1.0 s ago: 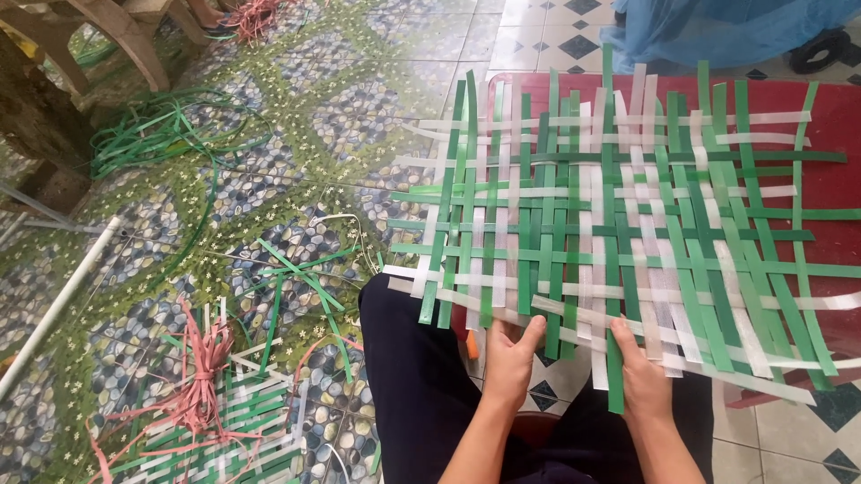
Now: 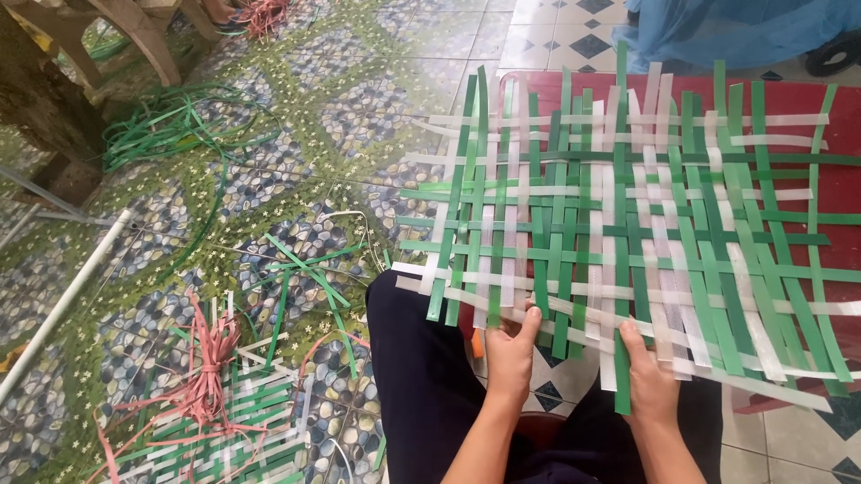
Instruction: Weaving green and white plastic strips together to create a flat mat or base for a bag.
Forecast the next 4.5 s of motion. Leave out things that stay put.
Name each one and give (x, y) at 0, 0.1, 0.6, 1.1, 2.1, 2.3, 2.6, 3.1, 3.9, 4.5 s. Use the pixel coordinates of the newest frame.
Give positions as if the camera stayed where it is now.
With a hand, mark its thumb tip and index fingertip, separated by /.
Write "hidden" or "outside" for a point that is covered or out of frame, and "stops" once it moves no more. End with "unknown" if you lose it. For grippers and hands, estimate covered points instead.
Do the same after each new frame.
left hand: (535, 310)/(535, 301) (535, 308)/(535, 298) (547, 309)/(544, 302) (536, 306)/(542, 303) (541, 313)/(543, 302) (542, 314)/(542, 300) (539, 313)/(540, 300) (540, 313)/(541, 305) (537, 310)/(543, 321) (535, 312)/(524, 296)
right hand: (624, 326)/(636, 322) (634, 323)/(633, 331) (630, 321)/(633, 312) (645, 371)/(621, 399) (548, 310)/(555, 302) (549, 308)/(554, 302) (543, 306)/(554, 300) (563, 288)/(567, 281) (638, 361)/(625, 308) (639, 338)/(629, 305)

